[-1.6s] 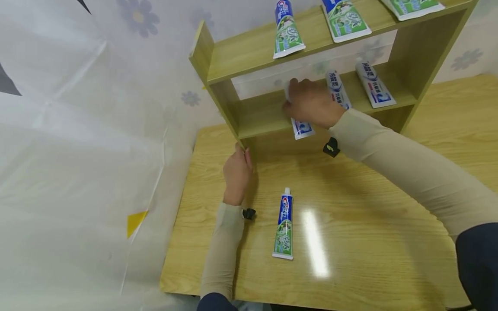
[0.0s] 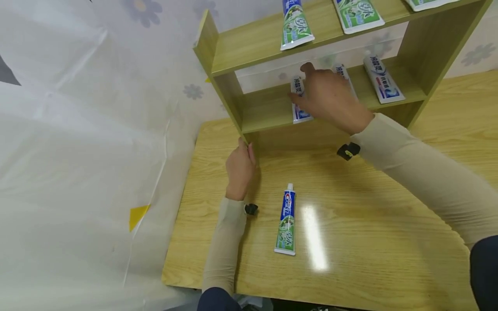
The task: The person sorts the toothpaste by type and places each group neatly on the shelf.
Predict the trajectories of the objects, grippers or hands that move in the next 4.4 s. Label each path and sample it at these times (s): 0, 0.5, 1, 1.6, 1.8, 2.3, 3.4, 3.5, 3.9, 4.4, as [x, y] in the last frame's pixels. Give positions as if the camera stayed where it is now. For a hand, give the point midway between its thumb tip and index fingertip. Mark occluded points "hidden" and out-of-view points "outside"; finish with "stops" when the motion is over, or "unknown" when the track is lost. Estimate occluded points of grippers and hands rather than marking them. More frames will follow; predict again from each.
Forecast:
green and blue Crest toothpaste tube: [287, 220] [287, 220] [287, 220] [287, 220] [287, 219] [300, 219] [290, 182] [289, 176] [276, 147] [265, 109]
right hand: [299, 82] [298, 144] [295, 184] [285, 201] [285, 203] [289, 204] [279, 166] [278, 160] [266, 129] [254, 90]

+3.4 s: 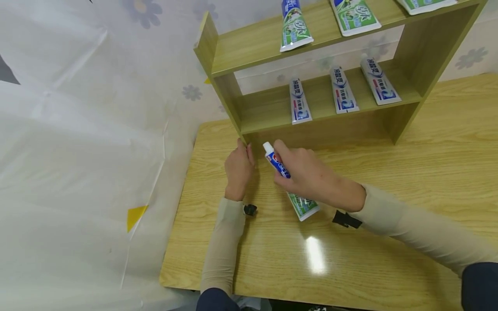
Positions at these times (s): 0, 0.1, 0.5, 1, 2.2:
green and blue Crest toothpaste tube: [289, 182] [288, 176] [276, 147] [265, 109] [249, 63]
right hand: [279, 167] [277, 160] [265, 129] [253, 90] [235, 17]

